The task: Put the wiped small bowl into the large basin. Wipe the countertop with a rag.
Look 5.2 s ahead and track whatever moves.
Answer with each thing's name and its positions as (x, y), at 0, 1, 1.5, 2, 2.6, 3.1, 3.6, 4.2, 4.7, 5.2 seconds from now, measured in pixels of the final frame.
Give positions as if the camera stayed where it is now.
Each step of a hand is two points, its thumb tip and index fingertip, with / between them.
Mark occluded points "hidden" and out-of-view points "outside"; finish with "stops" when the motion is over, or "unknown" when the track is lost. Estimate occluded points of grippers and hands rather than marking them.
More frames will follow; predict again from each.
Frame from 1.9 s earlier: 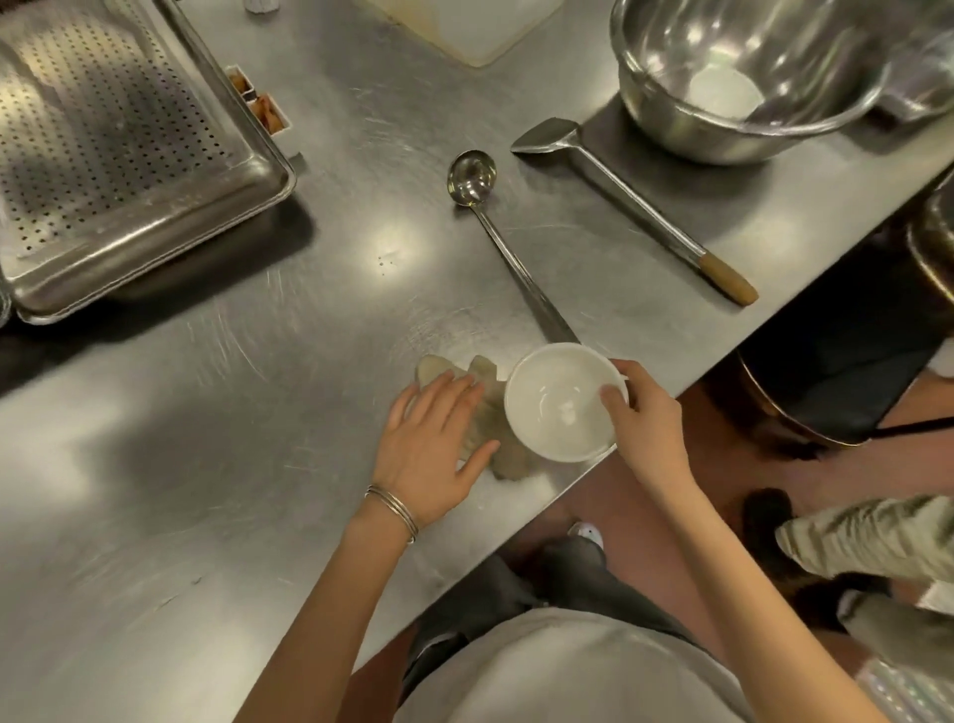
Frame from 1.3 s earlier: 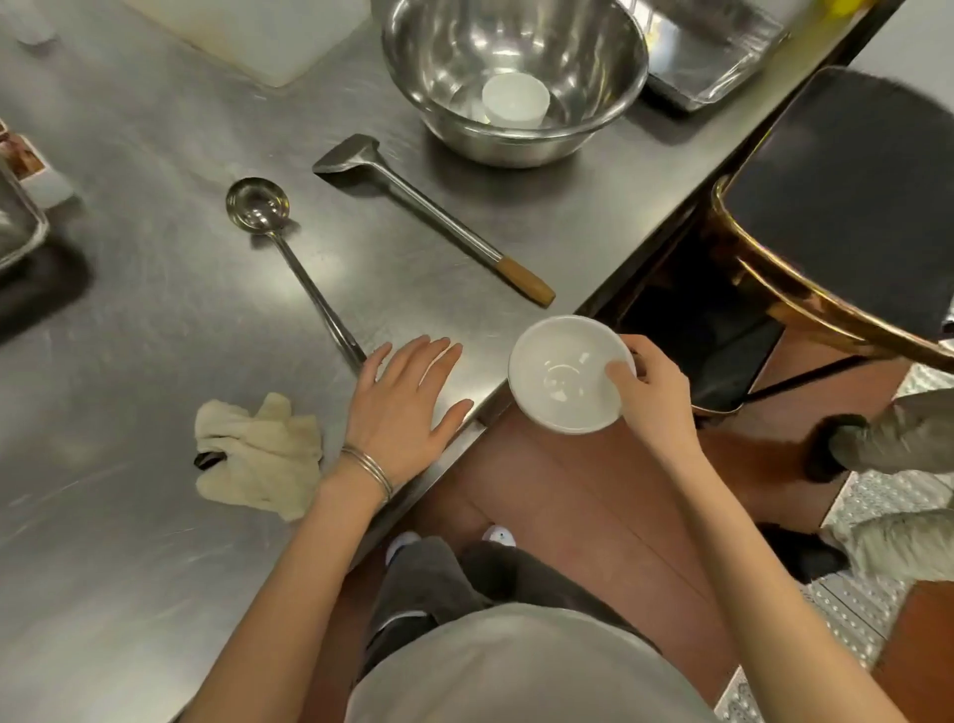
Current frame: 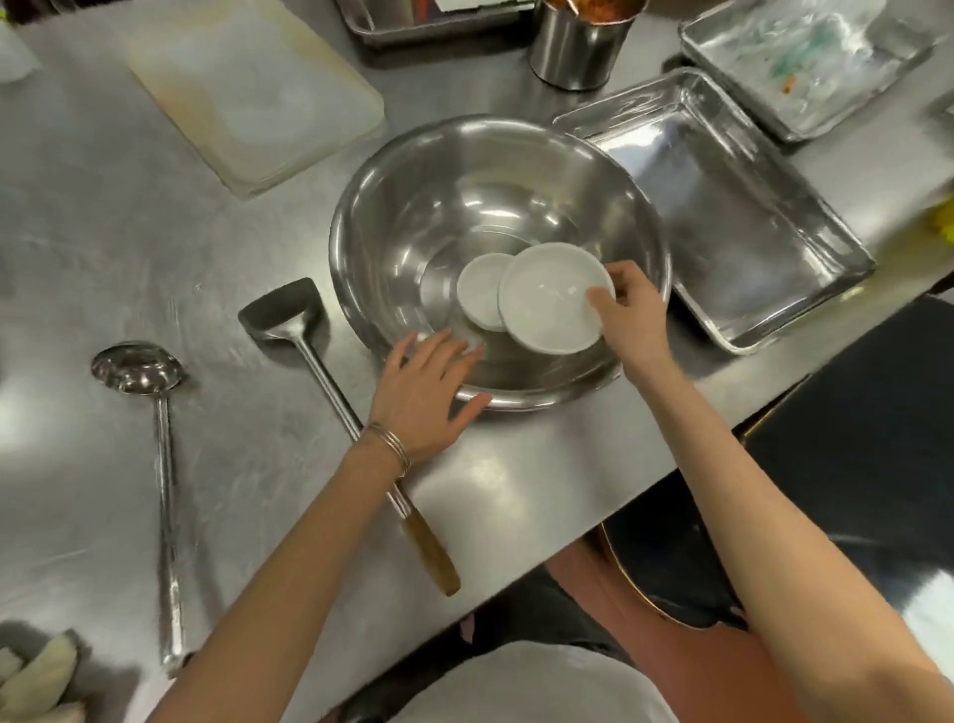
small white bowl: (555, 298) (499, 285) (499, 287) (499, 287) hidden hidden hidden hidden hidden hidden
beige rag: (37, 686) (37, 686) (37, 686) (37, 686) (46, 685) (74, 539) (52, 439) outside outside outside
left hand: (485, 391)/(469, 355) (475, 377)/(461, 383) (444, 420)/(443, 374) (203, 671)/(203, 609) outside outside outside outside outside outside
right hand: (594, 291)/(591, 277) (529, 262)/(527, 253) (523, 287)/(534, 262) (333, 572)/(324, 539) outside (0, 610)/outside outside outside outside outside

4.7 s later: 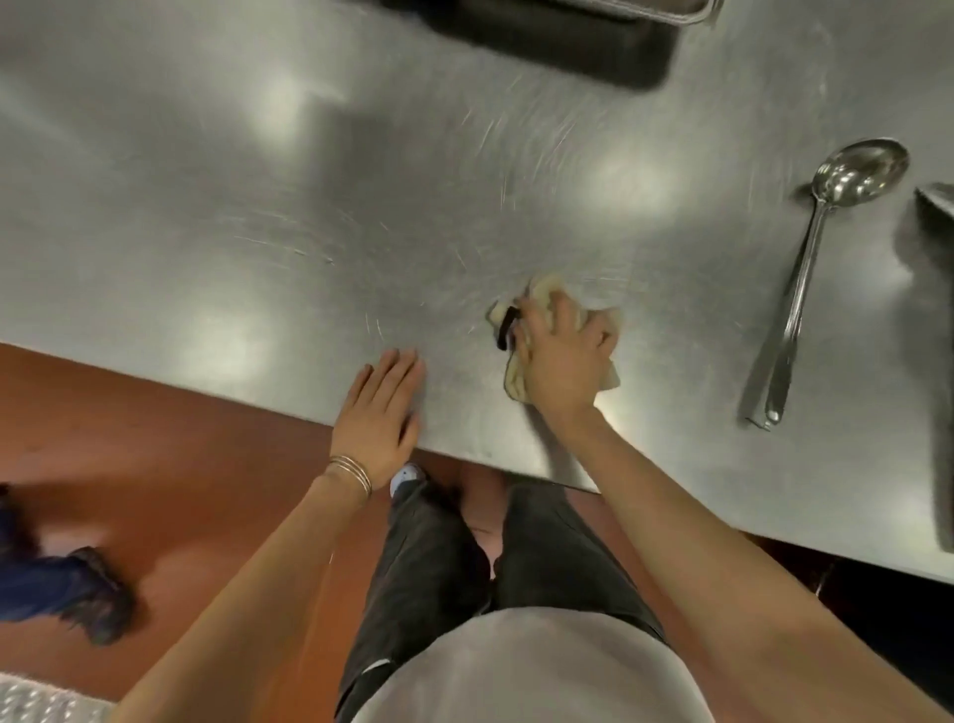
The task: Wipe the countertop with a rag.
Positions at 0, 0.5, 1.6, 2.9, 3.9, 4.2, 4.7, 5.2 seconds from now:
beige rag: (553, 338) (499, 332) (376, 158) (238, 309) outside outside (113, 142) (191, 83)
left hand: (413, 414)/(417, 364) (300, 421)/(315, 376) (218, 319)/(202, 275) (68, 359)/(74, 315) outside outside outside (9, 154)/(3, 118)
right hand: (528, 331)/(528, 307) (466, 321)/(493, 298) (343, 137)/(361, 118) (190, 318)/(192, 294) outside outside (60, 135)/(82, 106) (148, 60)/(180, 45)

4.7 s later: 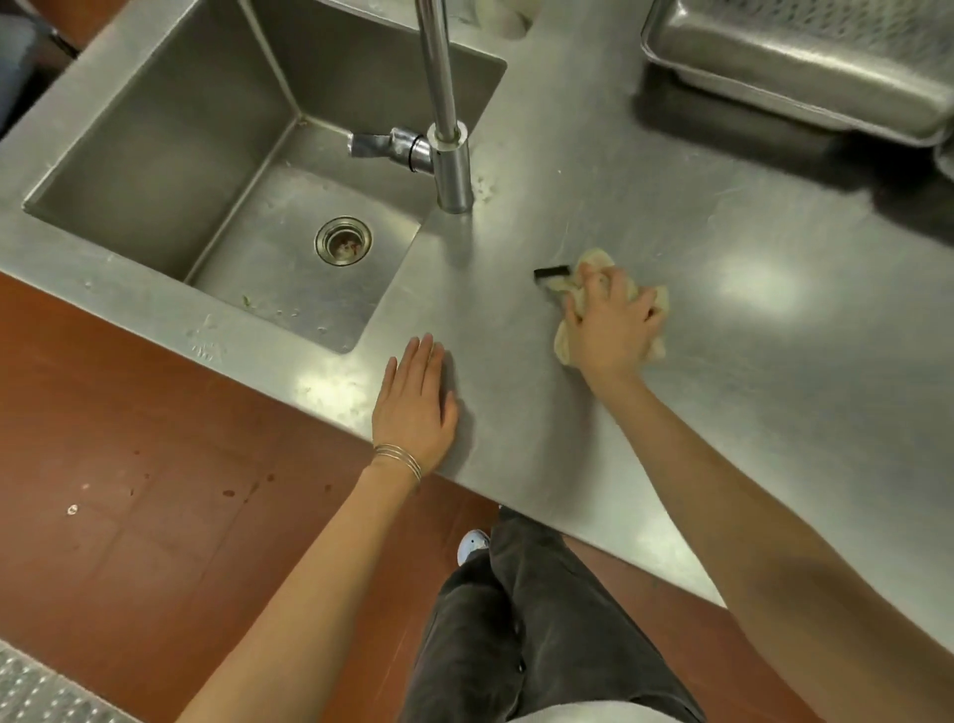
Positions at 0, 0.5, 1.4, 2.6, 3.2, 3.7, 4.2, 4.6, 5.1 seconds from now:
beige rag: (605, 307) (668, 261) (549, 238) (547, 286) (468, 344) (551, 425) (597, 304) stops
left hand: (448, 390)/(437, 350) (526, 313)/(507, 272) (526, 315)/(508, 272) (426, 385)/(413, 349) (381, 411)/(381, 373) (442, 388)/(437, 347) (498, 385)/(500, 340) (623, 394)/(621, 352) (944, 717)/outside
right hand: (571, 299)/(590, 273) (659, 238)/(684, 225) (536, 228)/(529, 199) (524, 264)/(533, 234) (443, 342)/(435, 316) (517, 422)/(514, 387) (577, 305)/(587, 263) (758, 447)/(777, 400) outside

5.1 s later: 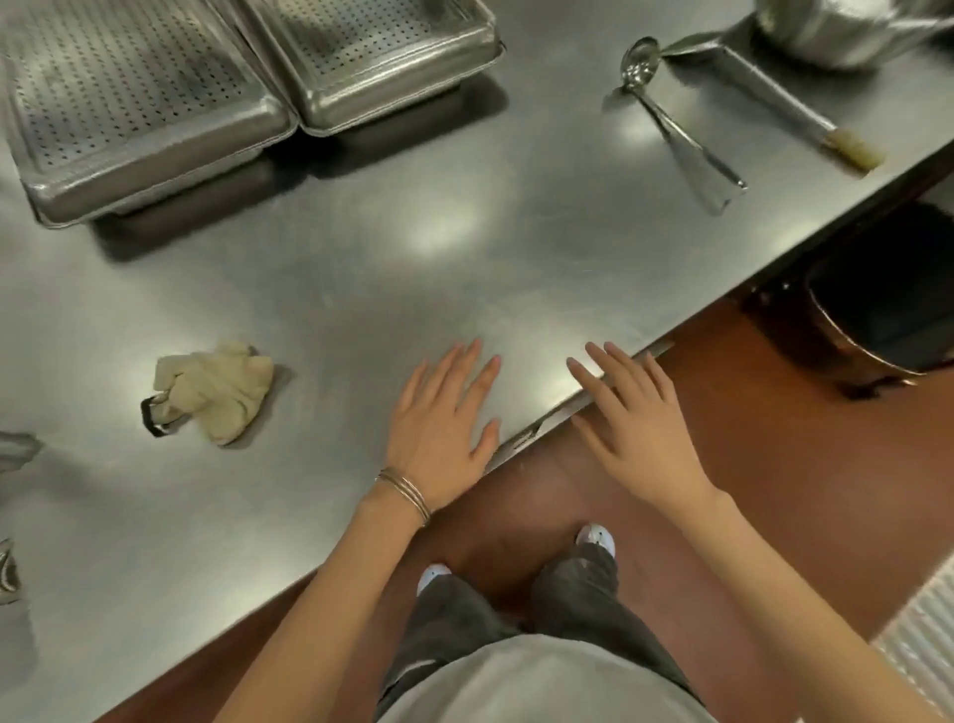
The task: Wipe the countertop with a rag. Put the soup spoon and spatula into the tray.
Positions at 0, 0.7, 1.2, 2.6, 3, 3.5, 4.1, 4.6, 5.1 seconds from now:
steel soup ladle: (671, 122) (671, 122) (671, 122) (664, 118) (714, 94) (827, 52) outside outside outside
steel spatula with wooden handle: (778, 94) (778, 94) (778, 94) (779, 88) (843, 55) outside outside outside outside
left hand: (493, 416)/(489, 362) (755, 285)/(731, 257) (752, 192)/(729, 179) (696, 157)/(677, 149) (737, 144)/(728, 132) (830, 103)/(830, 87) outside outside outside
right hand: (575, 414)/(571, 363) (837, 295)/(821, 260) (844, 188)/(831, 165) (792, 107)/(787, 102) (859, 87)/(856, 81) outside outside outside outside

